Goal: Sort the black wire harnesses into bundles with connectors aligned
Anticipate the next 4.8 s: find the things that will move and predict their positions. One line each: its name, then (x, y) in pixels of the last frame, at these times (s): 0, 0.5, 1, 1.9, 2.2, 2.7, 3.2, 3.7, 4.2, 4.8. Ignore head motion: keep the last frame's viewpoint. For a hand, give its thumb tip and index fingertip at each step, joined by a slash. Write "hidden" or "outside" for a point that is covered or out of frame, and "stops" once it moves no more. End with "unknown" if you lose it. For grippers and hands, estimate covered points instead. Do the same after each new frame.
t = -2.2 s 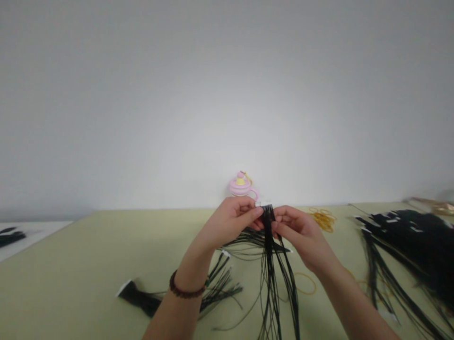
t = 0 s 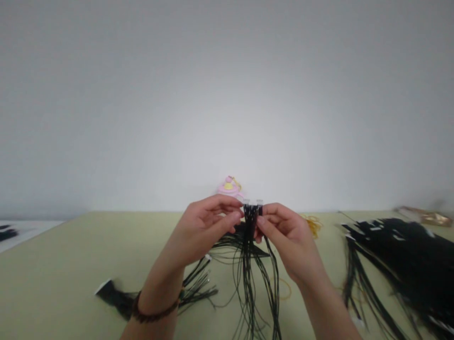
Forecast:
black wire harness with white connectors: (250, 260) (246, 256) (247, 260) (242, 249) (235, 241) (219, 236) (226, 238) (235, 241) (231, 239) (217, 220)
left hand: (241, 214)/(242, 209) (242, 208)/(240, 211) (244, 209)/(242, 210) (232, 200)/(227, 199) (221, 192)/(217, 193) (203, 184)/(202, 191) (216, 186)/(216, 192) (226, 204)/(218, 197) (219, 198)/(214, 196) (203, 191)/(205, 187)
right hand: (255, 218)/(255, 218) (248, 219)/(249, 213) (249, 221)/(247, 213) (250, 323)/(264, 338) outside (253, 321)/(253, 328) (251, 324)/(248, 324) (255, 326)/(255, 322) (251, 326)/(258, 322) (332, 249)/(322, 248)

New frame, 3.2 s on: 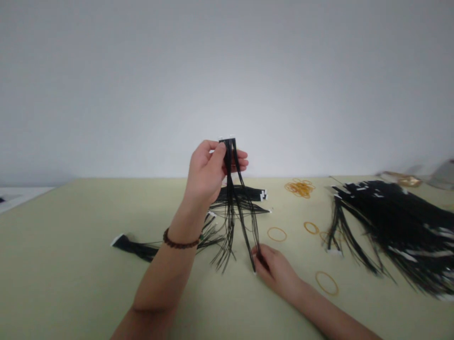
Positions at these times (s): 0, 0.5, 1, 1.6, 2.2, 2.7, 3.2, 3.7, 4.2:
black wire harness with white connectors: (235, 196) (243, 200) (239, 198) (226, 180) (267, 217) (271, 228) (270, 231) (270, 240) (268, 239)
left hand: (227, 142)/(227, 149) (237, 163)/(228, 156) (229, 157)/(224, 155) (209, 151)/(209, 147) (267, 176)/(270, 181) (278, 185)/(279, 188) (278, 178)/(279, 197) (284, 181)/(281, 208) (284, 188)/(276, 205)
right hand: (256, 259)/(253, 260) (259, 261)/(259, 258) (256, 261)/(261, 258) (336, 201)/(324, 202) (312, 165)/(305, 186) (292, 174)/(290, 196) (290, 174)/(290, 198) (287, 178)/(290, 199) (280, 180)/(281, 201)

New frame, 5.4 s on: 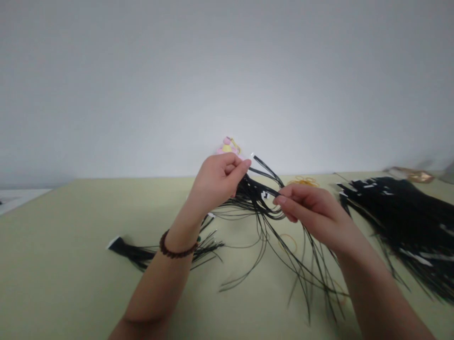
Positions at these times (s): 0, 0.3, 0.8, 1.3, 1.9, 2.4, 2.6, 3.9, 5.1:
black wire harness with white connectors: (268, 210) (274, 216) (287, 226) (296, 241) (267, 207) (282, 237) (283, 237) (284, 250) (278, 241)
left hand: (252, 163)/(245, 177) (256, 167)/(248, 182) (263, 173)/(255, 186) (276, 189)/(269, 198) (248, 163)/(241, 176) (276, 185)/(263, 200) (273, 183)/(262, 200) (282, 189)/(276, 198) (273, 175)/(259, 191)
right hand: (276, 198)/(281, 212) (295, 191)/(292, 203) (318, 173)/(324, 188) (322, 168)/(327, 188) (289, 206)/(292, 221) (269, 203)/(268, 226) (270, 207)/(275, 229) (283, 191)/(286, 185) (280, 210)/(279, 216)

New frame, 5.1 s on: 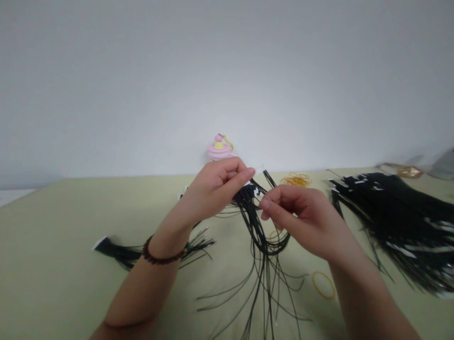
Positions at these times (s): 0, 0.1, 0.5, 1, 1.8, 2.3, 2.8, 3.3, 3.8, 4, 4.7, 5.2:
black wire harness with white connectors: (260, 238) (260, 238) (254, 235) (246, 230) (246, 235) (245, 237) (242, 242) (244, 242) (243, 243) (246, 243) (249, 248) (250, 250)
left hand: (256, 172)/(243, 188) (255, 170)/(242, 187) (248, 166)/(237, 183) (236, 159)/(227, 173) (240, 162)/(230, 180) (240, 161)/(233, 175) (242, 161)/(237, 177) (242, 161)/(236, 176) (244, 163)/(235, 179) (248, 167)/(238, 184) (253, 170)/(240, 187) (252, 170)/(241, 187)
right hand: (263, 207)/(263, 213) (275, 214)/(267, 202) unknown

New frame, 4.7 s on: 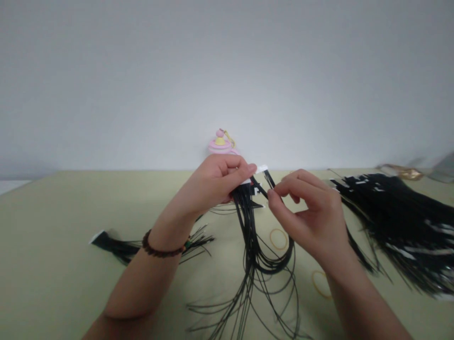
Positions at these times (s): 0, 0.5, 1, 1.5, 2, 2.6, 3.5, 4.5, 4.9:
black wire harness with white connectors: (253, 247) (254, 249) (254, 251) (252, 250) (249, 250) (249, 251) (249, 250) (214, 175) (213, 179)
left hand: (259, 167)/(244, 185) (258, 167)/(246, 185) (259, 168)/(246, 185) (261, 172)/(248, 189) (263, 178)/(246, 192) (264, 179)/(251, 194) (265, 183)/(246, 195) (161, 122)/(168, 135) (161, 118)/(168, 131)
right hand: (275, 193)/(279, 205) (277, 193)/(277, 205) (273, 193)/(277, 204) (275, 192)/(278, 203) (269, 197)/(268, 207) (271, 192)/(268, 201) (269, 189)/(270, 198) (305, 219)/(305, 222) (296, 228)/(293, 232)

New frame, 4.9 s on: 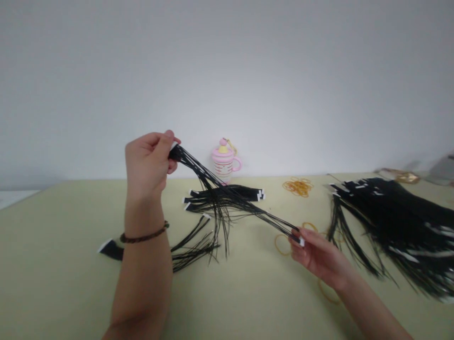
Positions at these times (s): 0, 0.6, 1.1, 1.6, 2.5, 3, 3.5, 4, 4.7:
left hand: (175, 132)/(180, 143) (165, 127)/(173, 140) (157, 125)/(168, 140) (166, 127)/(176, 141) (180, 131)/(184, 142) (175, 130)/(181, 140) (172, 130)/(178, 140) (165, 128)/(171, 139) (163, 128)/(171, 141)
right hand: (301, 233)/(298, 236) (304, 237)/(305, 237) (305, 235)/(307, 238) (300, 232)/(306, 239) (299, 241)/(296, 228) (294, 244)/(293, 231) (293, 245)/(291, 230) (295, 237)/(288, 229) (300, 239)/(296, 226)

